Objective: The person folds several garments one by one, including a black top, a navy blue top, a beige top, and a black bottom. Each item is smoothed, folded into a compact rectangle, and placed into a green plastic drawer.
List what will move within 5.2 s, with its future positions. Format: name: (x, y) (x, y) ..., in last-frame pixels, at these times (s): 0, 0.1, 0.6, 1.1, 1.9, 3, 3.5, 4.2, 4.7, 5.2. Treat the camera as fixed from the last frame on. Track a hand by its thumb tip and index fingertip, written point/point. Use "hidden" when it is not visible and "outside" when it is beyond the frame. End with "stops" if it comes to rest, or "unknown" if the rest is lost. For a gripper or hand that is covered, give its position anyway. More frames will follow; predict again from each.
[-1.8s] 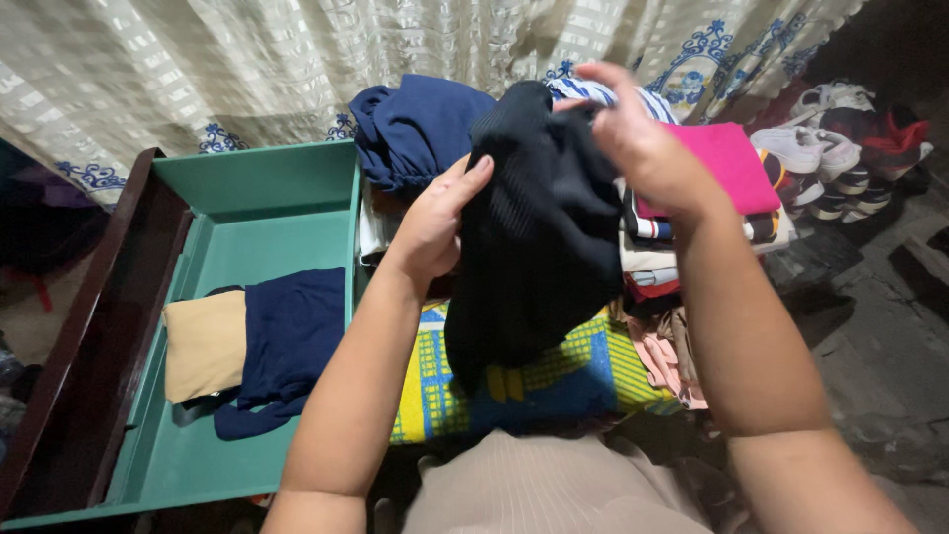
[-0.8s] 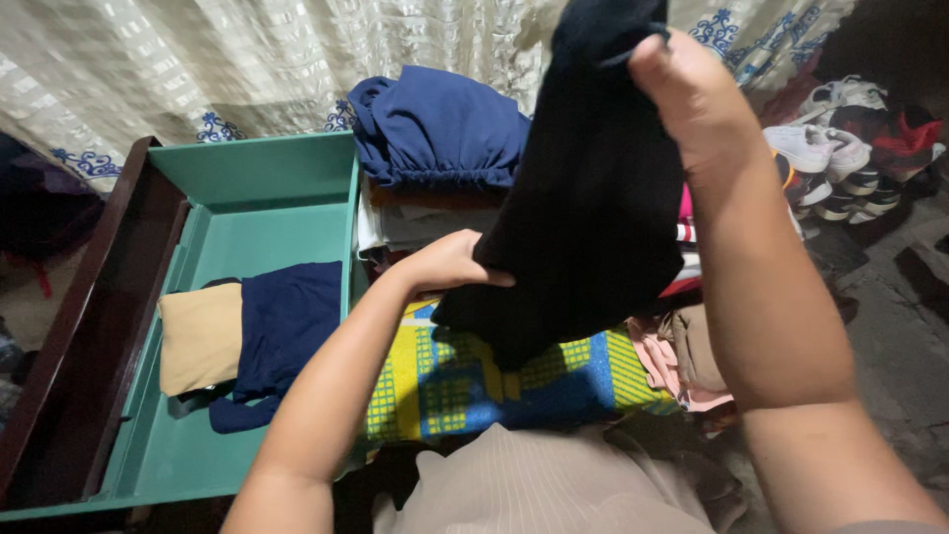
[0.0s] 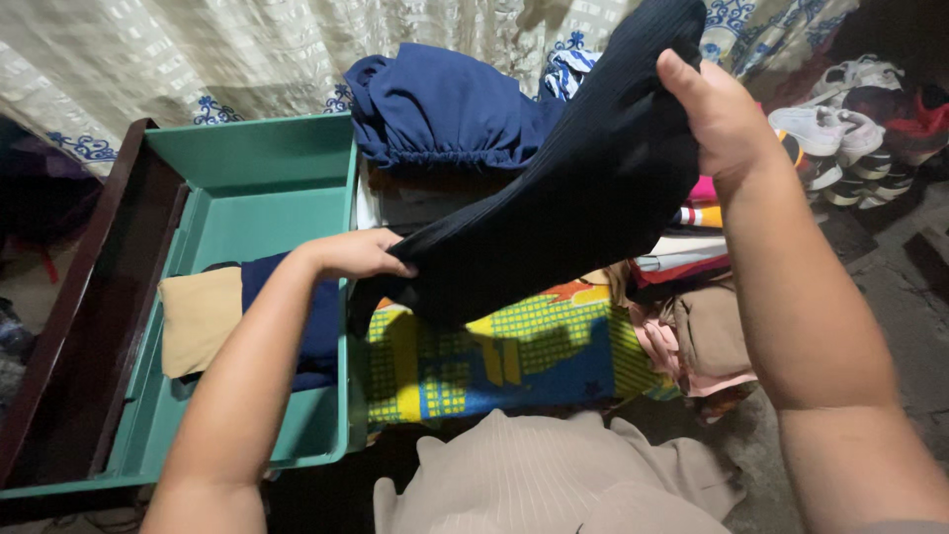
black ribbed top: (571, 200) (564, 217) (568, 188) (495, 322) (470, 315) (465, 257) (476, 233) (503, 214) (504, 222) (496, 215)
left hand: (411, 275)/(414, 276) (403, 286)/(409, 285) (359, 262)/(397, 230) (458, 356)/(470, 319) (518, 333)/(529, 341) (454, 258)/(457, 241) (424, 201)/(428, 173) (436, 199)/(440, 178) (430, 180)/(389, 145) (436, 197)/(434, 166)
right hand: (670, 58)/(637, 62) (655, 69)/(631, 73) (629, 123)/(622, 104) (559, 307)/(534, 284) (481, 292)/(451, 254) (519, 240)/(509, 198) (541, 172)/(524, 104) (560, 178)/(550, 127) (563, 186)/(553, 104) (568, 182)/(550, 132)

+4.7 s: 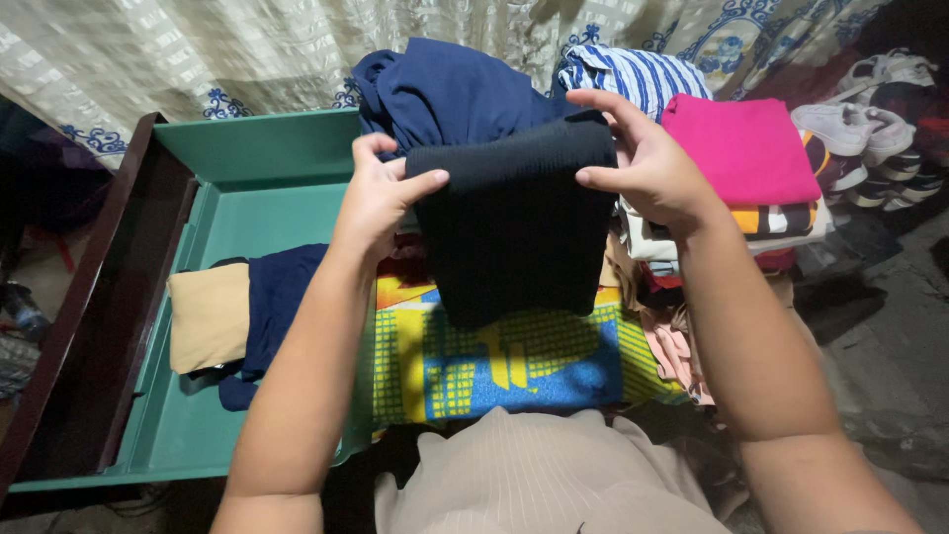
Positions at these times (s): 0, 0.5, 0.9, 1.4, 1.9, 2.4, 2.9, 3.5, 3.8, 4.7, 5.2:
black ribbed top: (516, 220) (508, 212) (522, 208) (535, 252) (541, 234) (537, 306) (527, 306) (517, 296) (518, 294) (535, 295) (554, 200)
left hand: (442, 175)/(401, 138) (447, 193)/(446, 161) (465, 165)/(446, 138) (470, 190)/(458, 154) (480, 240)/(494, 189) (490, 291)/(495, 264) (524, 274)/(508, 241) (510, 303)/(500, 269) (510, 304)/(500, 269) (527, 287)/(506, 266) (560, 183)/(543, 149)
right hand: (578, 184)/(571, 99) (583, 180)/(566, 128) (596, 153)/(608, 118) (606, 178)/(589, 138) (620, 243)/(595, 207) (588, 291)/(578, 261) (532, 272)/(536, 242) (534, 295)/(536, 264) (534, 296)/(536, 264) (541, 287)/(558, 272) (569, 231)/(534, 227)

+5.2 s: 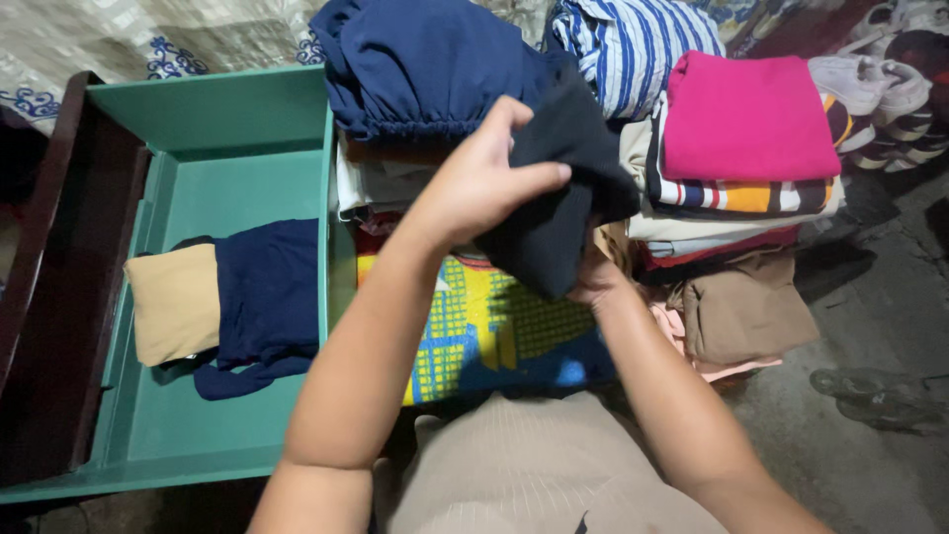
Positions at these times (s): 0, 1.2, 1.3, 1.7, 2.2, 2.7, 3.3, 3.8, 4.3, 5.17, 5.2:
black ribbed top: (560, 193) (440, 63) (436, 59) (411, 69) (409, 72) (408, 70) (416, 48) stops
navy blue top: (267, 301) (267, 301) (267, 301) (267, 301) (267, 301) (267, 301) (267, 301) (299, 296) (264, 304) (183, 156) (193, 160)
left hand: (568, 174)/(548, 130) (436, 42)/outside (428, 49)/outside (399, 66)/(373, 17) (397, 68)/(371, 18) (395, 54)/(371, 1) (306, 153)/(284, 126) (299, 276)/(298, 257) (282, 247)/(277, 237) outside/(189, 6) outside
right hand: (572, 218)/(531, 209) (454, 20)/outside (438, 30)/outside (405, 60)/(405, 10) (405, 61)/(406, 9) (399, 38)/outside (407, 59)/(414, 12) (373, 118)/(378, 76) (368, 203)/(369, 178) (433, 196)/(443, 106) (446, 192)/(453, 101)

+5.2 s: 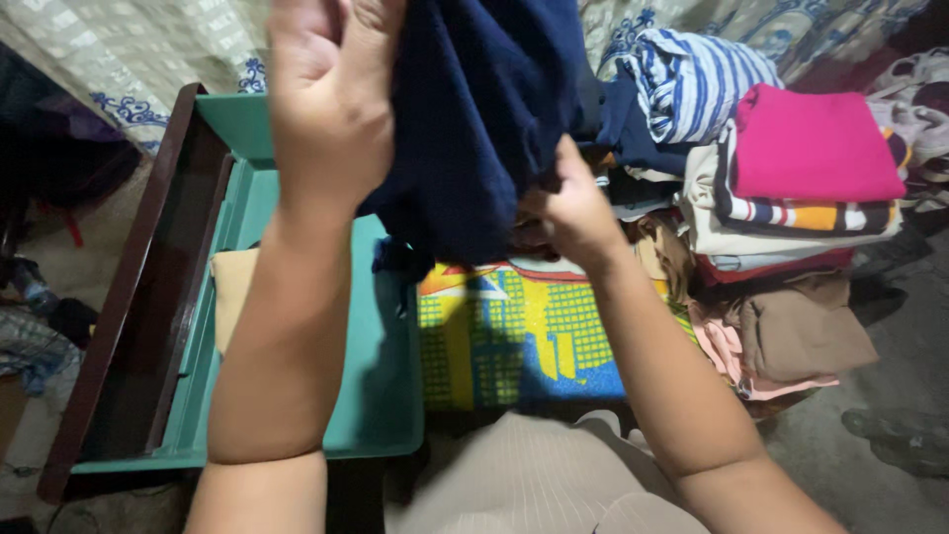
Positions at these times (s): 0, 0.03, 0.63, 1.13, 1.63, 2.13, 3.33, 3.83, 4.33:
navy blue top: (474, 126) (486, 128) (617, 242) (601, 248) (615, 240) (663, 237) (599, 226) (605, 198) (646, 208)
left hand: outside/(406, 30) outside/(417, 24) (549, 211)/(533, 156) (540, 229)/(527, 203) (552, 244)/(524, 219) (540, 233)/(534, 202) (520, 146)/(523, 139) (434, 108)/(453, 100) (484, 162)/(486, 150)
right hand: (520, 201)/(528, 124) (534, 197)/(539, 119) (653, 204)/(657, 139) (633, 183)/(632, 143) (665, 146)/(681, 106) (764, 81)/(838, 30) (616, 199)/(615, 182) (751, 96)/(757, 96) (829, 37)/(844, 41)

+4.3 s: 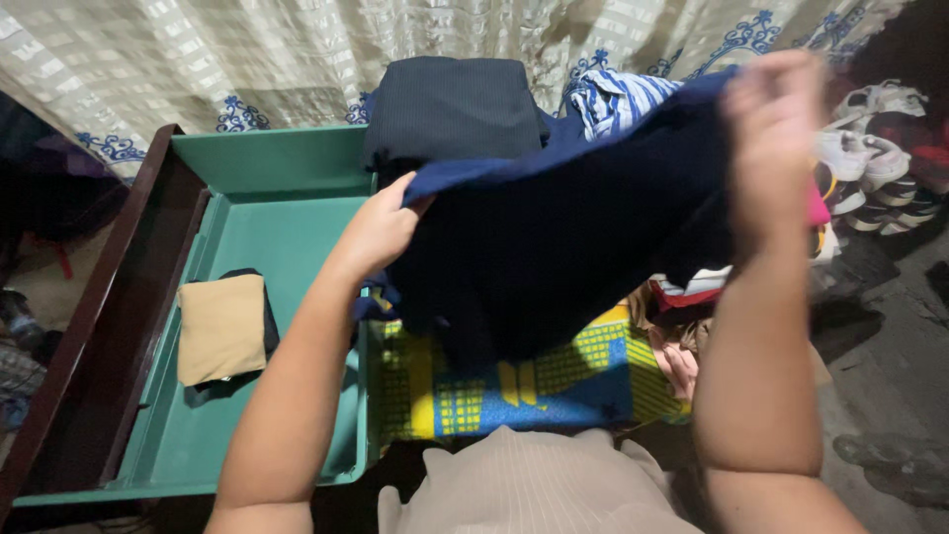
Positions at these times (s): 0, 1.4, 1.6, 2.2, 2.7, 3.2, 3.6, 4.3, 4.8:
navy blue top: (541, 237) (595, 210) (547, 245) (519, 247) (523, 233) (510, 231) (507, 221) (497, 237) (438, 314)
left hand: (435, 193)/(439, 181) (509, 251)/(506, 190) (537, 246)/(518, 173) (426, 209)/(396, 160) (373, 198)/(377, 179) (325, 199)/(333, 182) (307, 183)/(310, 171) (274, 193)/(282, 208) (338, 177)/(341, 200)
right hand: (727, 86)/(743, 90) (634, 175)/(635, 148) (572, 217)/(570, 182) (648, 214)/(652, 182) (696, 133)/(698, 137) (712, 129)/(702, 150) (717, 107)/(718, 115) (746, 121)/(731, 144) (594, 209)/(582, 200)

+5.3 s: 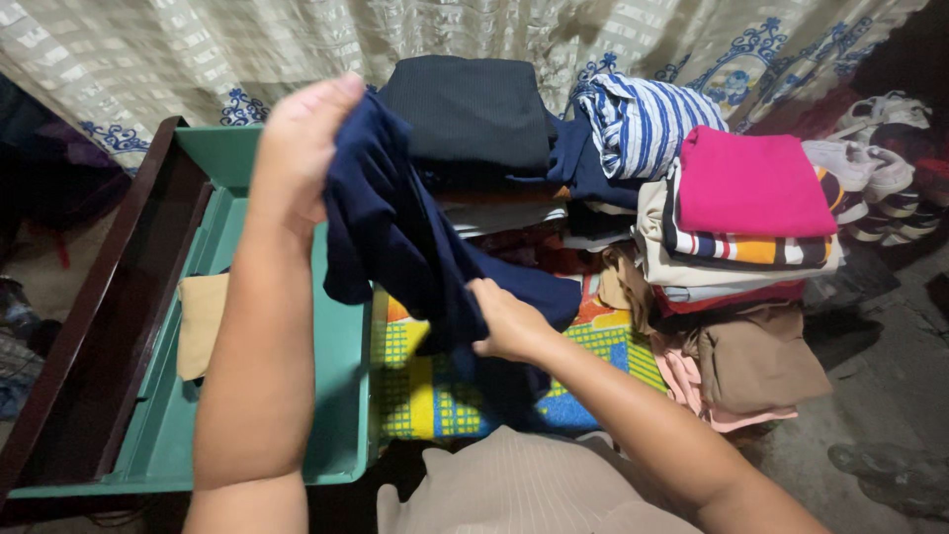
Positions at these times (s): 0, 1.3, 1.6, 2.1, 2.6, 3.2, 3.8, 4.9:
navy blue top: (430, 267) (491, 200) (498, 236) (479, 248) (476, 250) (482, 259) (506, 272) (501, 287)
left hand: (349, 82)/(366, 101) (211, 133)/(204, 94) (265, 138)/(267, 125) (258, 155)/(257, 142) (277, 155)/(277, 143) (270, 162)/(271, 154) (329, 146)/(348, 162) (498, 182)/(515, 158)
right hand: (474, 346)/(474, 294) (883, 60)/(883, 56) (763, 109)/(766, 113) (738, 167)/(698, 149) (668, 169)/(680, 155) (682, 176)/(682, 151) (669, 140)/(647, 154) (511, 192)/(514, 159)

